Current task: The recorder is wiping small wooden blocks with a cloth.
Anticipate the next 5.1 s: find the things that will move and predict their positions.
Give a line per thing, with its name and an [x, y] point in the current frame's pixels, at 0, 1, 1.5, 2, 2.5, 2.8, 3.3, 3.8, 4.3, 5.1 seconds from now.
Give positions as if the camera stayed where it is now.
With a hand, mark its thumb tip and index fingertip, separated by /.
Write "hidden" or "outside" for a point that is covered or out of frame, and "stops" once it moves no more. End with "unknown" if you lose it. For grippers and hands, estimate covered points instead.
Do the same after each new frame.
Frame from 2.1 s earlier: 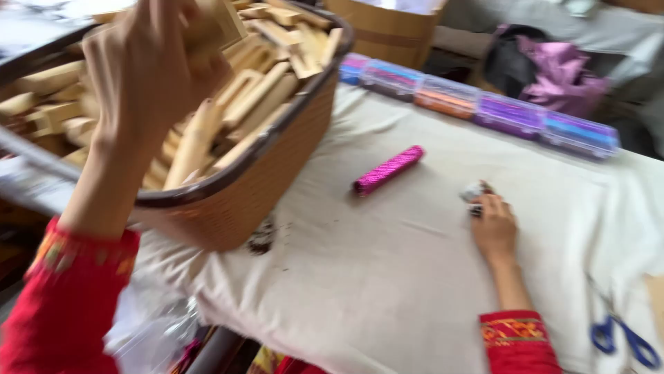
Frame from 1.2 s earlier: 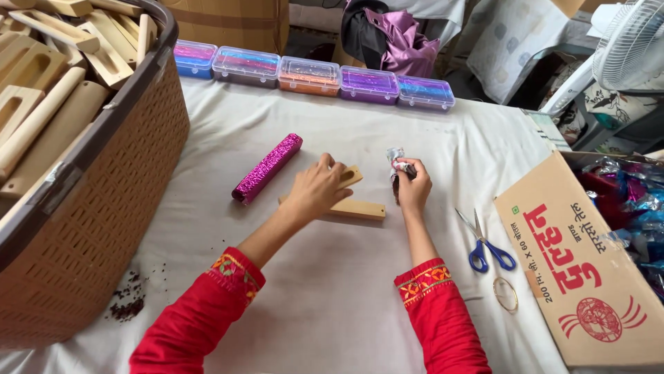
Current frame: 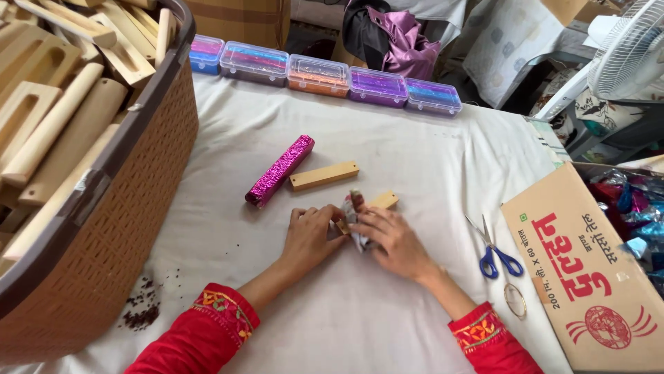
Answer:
small patterned cloth: [356, 218] [375, 221] [388, 213] [403, 206] [398, 209] [388, 212] [396, 208] [396, 210] [400, 205] [370, 215]
left hand: [348, 238]/[340, 211] [350, 247]/[347, 216] [350, 246]/[347, 213] [351, 240]/[339, 225] [355, 239]/[339, 224] [353, 238]/[338, 222] [350, 235]/[338, 218] [344, 232]/[345, 220] [349, 237]/[350, 215] [346, 237]/[349, 211]
right hand: [377, 240]/[359, 221] [378, 243]/[372, 228] [388, 232]/[383, 214] [399, 227]/[389, 206] [397, 227]/[387, 209] [383, 226]/[378, 211] [397, 219]/[384, 201] [398, 224]/[389, 203] [402, 222]/[392, 207] [381, 230]/[366, 218]

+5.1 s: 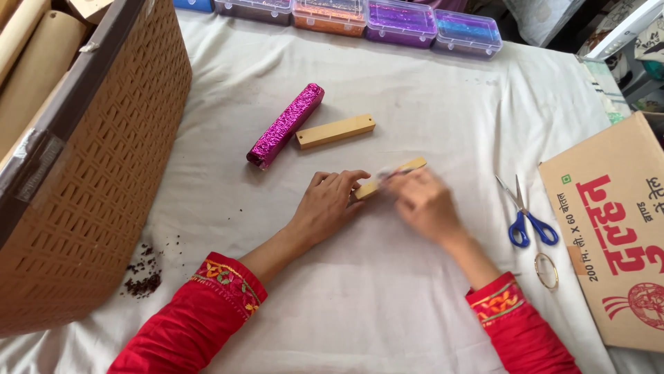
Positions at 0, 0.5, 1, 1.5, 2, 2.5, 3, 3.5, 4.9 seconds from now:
small patterned cloth: [389, 179] [407, 169] [412, 166] [421, 161] [396, 172] [397, 170] [381, 186] [383, 183] [405, 175]
left hand: [362, 203]/[365, 175] [363, 203]/[364, 176] [364, 201]/[366, 178] [367, 199]/[361, 181] [367, 203]/[356, 191] [366, 203]/[358, 189] [367, 211]/[368, 179] [369, 214]/[368, 175] [368, 207]/[356, 188]
right hand: [400, 196]/[384, 182] [416, 187]/[399, 169] [419, 184]/[403, 168] [426, 182]/[413, 163] [406, 198]/[388, 179] [405, 197]/[388, 177] [393, 206]/[381, 190] [394, 203]/[380, 188] [412, 190]/[402, 176]

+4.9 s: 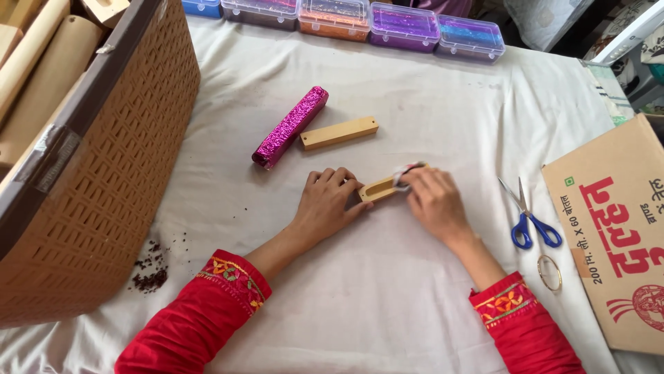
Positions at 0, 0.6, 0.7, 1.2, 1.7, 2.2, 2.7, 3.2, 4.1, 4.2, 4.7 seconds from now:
small patterned cloth: [406, 176] [419, 177] [401, 180] [385, 185] [378, 191] [384, 179] stops
left hand: [369, 207]/[358, 188] [369, 210]/[362, 187] [367, 208]/[360, 187] [370, 209]/[354, 193] [368, 211]/[356, 192] [371, 211]/[356, 193] [370, 208]/[358, 192] [369, 208]/[357, 196] [358, 202]/[363, 182] [361, 202]/[364, 180] [363, 204]/[369, 170]
right hand: [412, 191]/[403, 176] [422, 185]/[414, 177] [406, 196]/[394, 187] [392, 203]/[377, 191] [386, 206]/[375, 199] [395, 201]/[382, 187] [394, 201]/[381, 188] [391, 205]/[377, 190] [393, 206]/[382, 190] [397, 201]/[385, 187] [396, 202]/[387, 190]

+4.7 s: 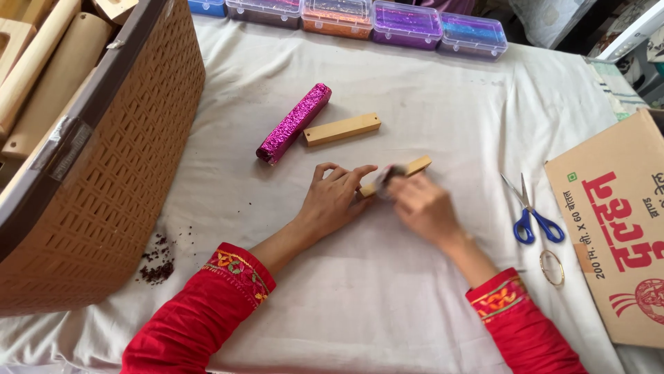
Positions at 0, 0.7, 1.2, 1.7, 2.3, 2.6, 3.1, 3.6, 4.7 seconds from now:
small patterned cloth: [389, 179] [423, 158] [428, 156] [432, 158] [384, 183] [435, 153] [433, 151] [425, 159] [393, 178]
left hand: [369, 201]/[374, 166] [369, 203]/[373, 161] [373, 201]/[361, 188] [374, 200]/[371, 188] [369, 198]/[361, 180] [372, 197]/[362, 179] [371, 198]/[359, 180] [371, 199]/[361, 181] [371, 196]/[372, 175]
right hand: [402, 199]/[393, 187] [428, 181]/[422, 163] [430, 177]/[425, 163] [434, 180]/[426, 168] [404, 205]/[391, 187] [436, 178]/[428, 164] [434, 178]/[423, 163] [432, 181]/[418, 170] [402, 196]/[394, 185]

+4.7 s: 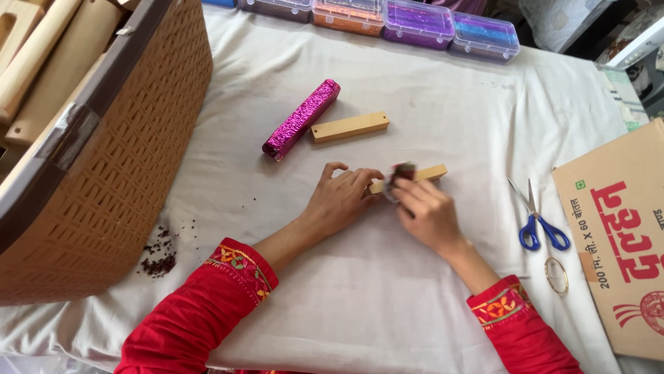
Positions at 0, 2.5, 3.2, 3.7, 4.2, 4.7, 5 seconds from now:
slotted rectangular wooden block: [409, 180] [421, 178] [437, 175] [432, 173] [411, 172] [410, 185] [413, 175]
small patterned cloth: [399, 179] [411, 203] [396, 182] [396, 180] [402, 166] [398, 172] [413, 162]
left hand: [377, 197]/[379, 176] [381, 210]/[395, 172] [375, 204]/[378, 160] [382, 203]/[376, 179] [382, 203]/[373, 184] [367, 197]/[370, 179] [386, 215]/[381, 190]
right hand: [407, 198]/[400, 186] outside [399, 194]/[396, 181] [400, 184]/[398, 166] [407, 181]/[402, 164] [405, 191]/[393, 178] [409, 182]/[404, 173]

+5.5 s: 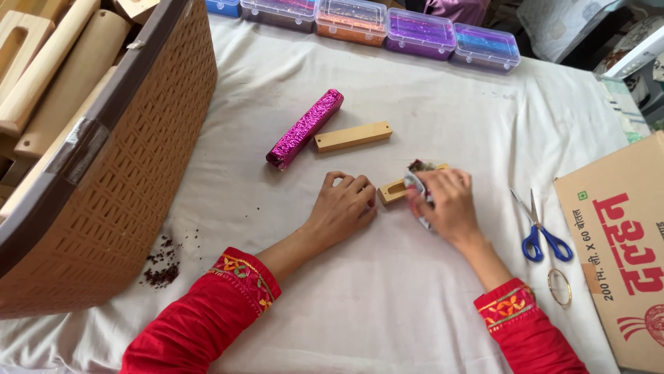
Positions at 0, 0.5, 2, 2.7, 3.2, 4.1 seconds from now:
slotted rectangular wooden block: [411, 185] [401, 193] [406, 190] [398, 190] stops
small patterned cloth: [418, 186] [426, 189] [386, 206] [417, 193] [430, 188] [426, 186]
left hand: [375, 209]/[370, 196] [380, 218]/[381, 185] [370, 212]/[374, 174] [372, 207]/[372, 172] [373, 204]/[370, 173] [380, 212]/[379, 180]
right hand: [403, 196]/[412, 179] [418, 187]/[422, 178] [384, 218]/[373, 203] [413, 199]/[412, 174] [433, 191]/[427, 177] [428, 197]/[422, 179]

